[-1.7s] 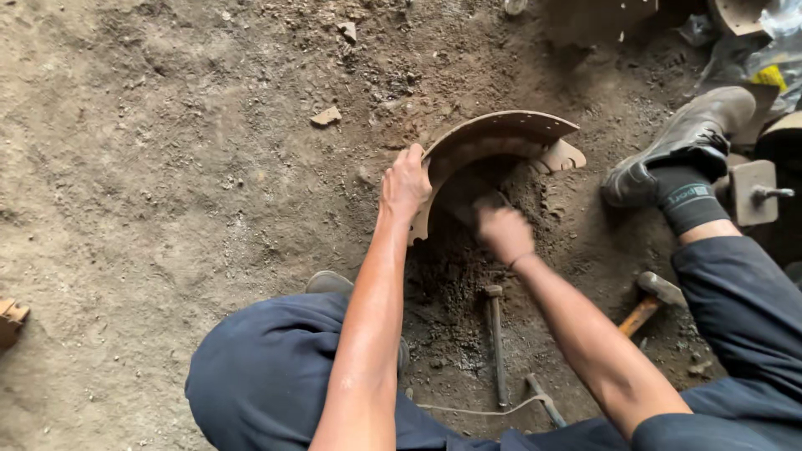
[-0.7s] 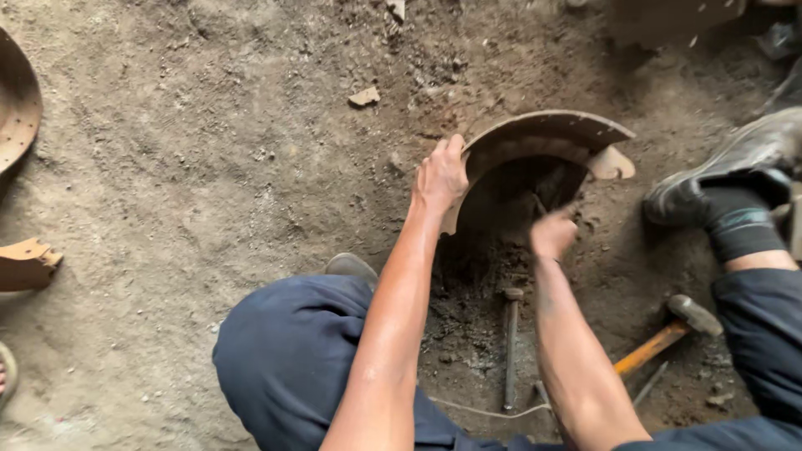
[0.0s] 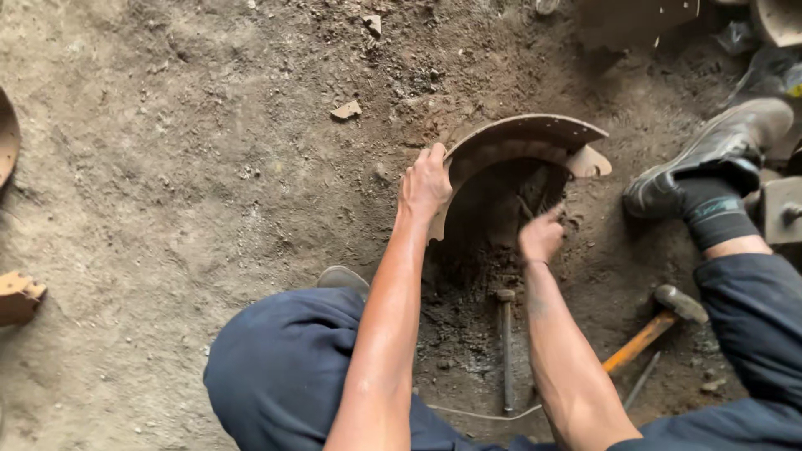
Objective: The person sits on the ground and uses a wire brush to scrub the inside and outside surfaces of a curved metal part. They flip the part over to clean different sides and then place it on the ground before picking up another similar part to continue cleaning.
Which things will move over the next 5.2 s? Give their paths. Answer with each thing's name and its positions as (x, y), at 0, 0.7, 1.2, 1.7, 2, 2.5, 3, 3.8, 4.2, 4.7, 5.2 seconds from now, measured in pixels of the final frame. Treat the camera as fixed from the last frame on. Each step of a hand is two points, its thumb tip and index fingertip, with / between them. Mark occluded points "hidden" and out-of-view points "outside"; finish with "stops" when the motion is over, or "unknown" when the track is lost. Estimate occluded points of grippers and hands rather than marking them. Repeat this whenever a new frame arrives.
curved metal brake shoe: (499, 142) (495, 137) (498, 141) (491, 142) (491, 137) (494, 133) (491, 145) (489, 141) (488, 158) (482, 174) (489, 174)
wire brush: (551, 198) (567, 195) (558, 197) (589, 187) (585, 188) (601, 171) (580, 183) (559, 209) (565, 229) (571, 242) (563, 229)
left hand: (438, 162)/(438, 154) (442, 156)/(437, 150) (447, 156)/(443, 153) (447, 159)/(441, 155) (446, 156)/(440, 153) (446, 153)/(442, 148) (434, 162)/(431, 160) (423, 164)/(432, 153) (413, 165)/(432, 149) (415, 172)/(435, 154) (418, 174)/(434, 157)
right hand: (559, 203)/(540, 228) (576, 198)/(553, 225) (561, 200)/(555, 217) (593, 199)/(591, 212) (590, 200)/(586, 200) (605, 179)/(600, 182) (588, 183)/(590, 193) (565, 218)/(561, 226) (575, 236)/(575, 252) (589, 244)/(589, 254) (577, 231)/(579, 244)

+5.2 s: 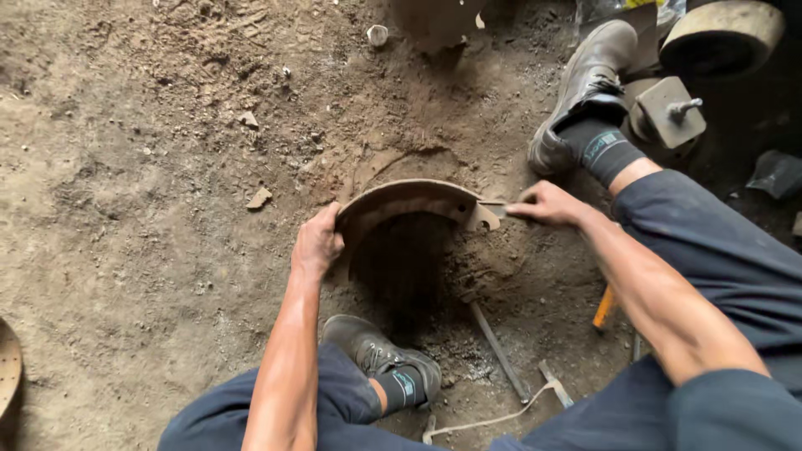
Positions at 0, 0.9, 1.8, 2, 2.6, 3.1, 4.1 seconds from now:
wire brush: (501, 209) (520, 214) (501, 211) (495, 207) (495, 207) (517, 216) (517, 220)
right hand: (512, 206)/(525, 216) (534, 219)/(550, 229) (509, 215)/(519, 219) (507, 211)/(520, 216) (505, 210)/(516, 221) (529, 219)/(543, 224) (529, 221)/(545, 229)

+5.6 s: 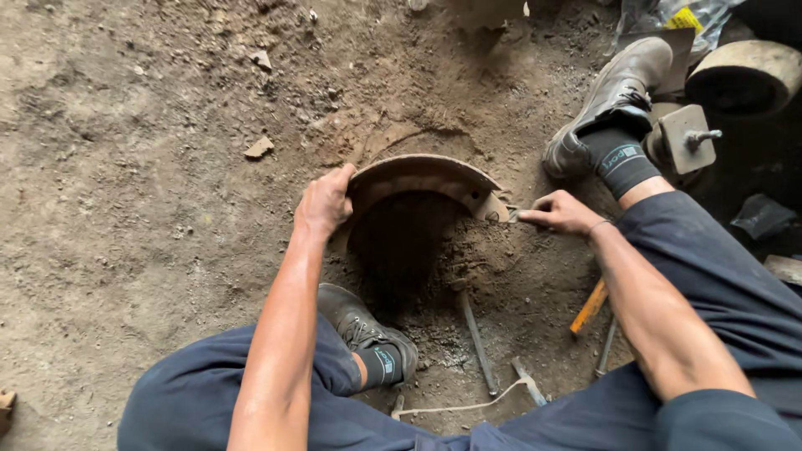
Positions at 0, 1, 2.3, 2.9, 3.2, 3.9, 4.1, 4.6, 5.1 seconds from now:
right hand: (521, 216)/(536, 229) (529, 214)/(547, 225) (539, 219)/(549, 229) (533, 215)/(548, 226) (520, 210)/(532, 221) (513, 207)/(530, 219) (525, 214)/(544, 225) (518, 212)/(533, 222) (531, 210)/(546, 221)

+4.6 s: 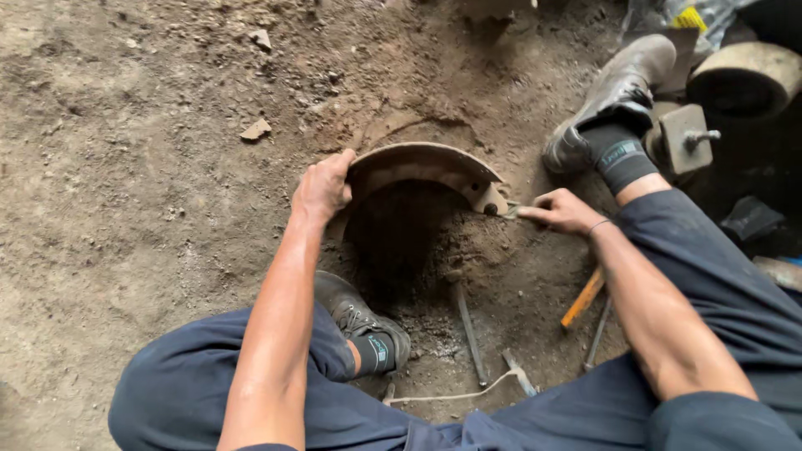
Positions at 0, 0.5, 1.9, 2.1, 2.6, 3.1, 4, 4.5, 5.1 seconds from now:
curved metal brake shoe: (409, 163) (410, 166) (417, 164) (421, 156) (408, 134) (415, 164) (451, 173) (437, 184) (436, 191)
wire brush: (513, 210) (524, 209) (562, 246) (564, 243) (567, 221) (576, 199) (494, 181) (486, 124) (486, 138)
left hand: (341, 188)/(349, 167) (341, 187)/(350, 164) (363, 210)/(335, 166) (353, 188)/(336, 180) (339, 153)/(326, 159) (373, 202)/(365, 211) (448, 177)/(422, 138) (435, 148)/(454, 121) (435, 153)/(451, 131)
right hand: (522, 215)/(536, 225) (535, 213)/(548, 225) (571, 274)/(595, 278) (574, 269)/(593, 276) (581, 249)/(593, 248) (577, 230)/(586, 230) (498, 201)/(493, 203) (482, 167)/(469, 183) (483, 174)/(472, 187)

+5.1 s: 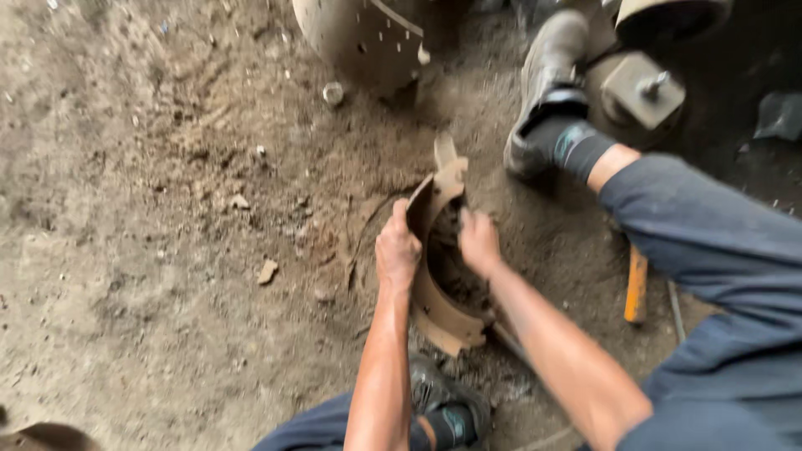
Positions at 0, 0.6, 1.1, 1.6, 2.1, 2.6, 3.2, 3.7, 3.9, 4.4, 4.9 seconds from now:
curved metal brake shoe: (420, 257) (414, 257) (422, 255) (418, 252) (421, 249) (432, 268) (428, 241) stops
wire brush: (451, 178) (451, 224) (451, 171) (455, 190) (455, 194) (463, 166) (464, 209) (459, 169) (463, 183) (470, 199) (465, 181)
right hand: (465, 210)/(466, 223) (460, 227)/(457, 240) (465, 204)/(464, 224) (464, 218)/(465, 245) (466, 217)/(466, 235) (472, 200)/(469, 212) (465, 210)/(472, 222) (468, 185)/(473, 211) (467, 195)/(472, 218) (472, 206)/(475, 213) (473, 202)/(476, 218)

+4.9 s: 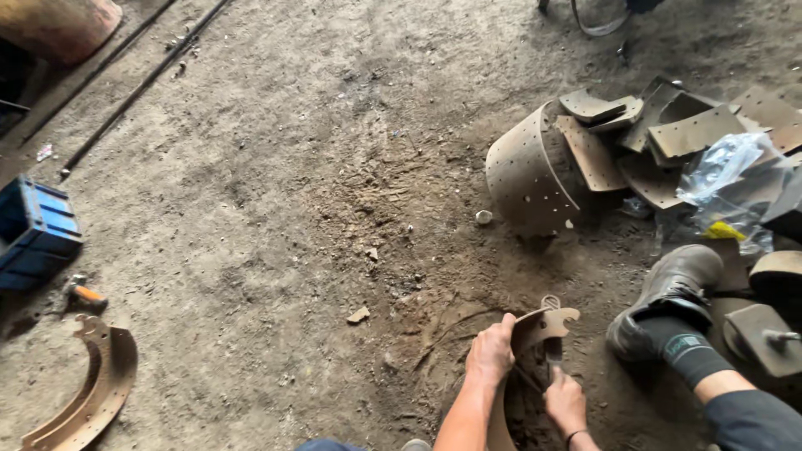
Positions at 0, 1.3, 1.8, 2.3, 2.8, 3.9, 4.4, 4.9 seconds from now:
wire brush: (553, 345) (556, 336) (561, 355) (531, 372) (563, 329) (567, 332) (544, 388) (549, 379)
left hand: (502, 342)/(507, 326) (501, 335)/(508, 319) (522, 336)/(533, 322) (499, 337)/(509, 326) (498, 345)/(507, 328) stops
right hand: (551, 366)/(545, 383) (552, 358)/(543, 377) (542, 375)/(537, 385) (534, 387)/(527, 394) (560, 366)/(555, 383) (564, 371)/(553, 388) (549, 412)/(545, 428) (545, 398)/(533, 415)

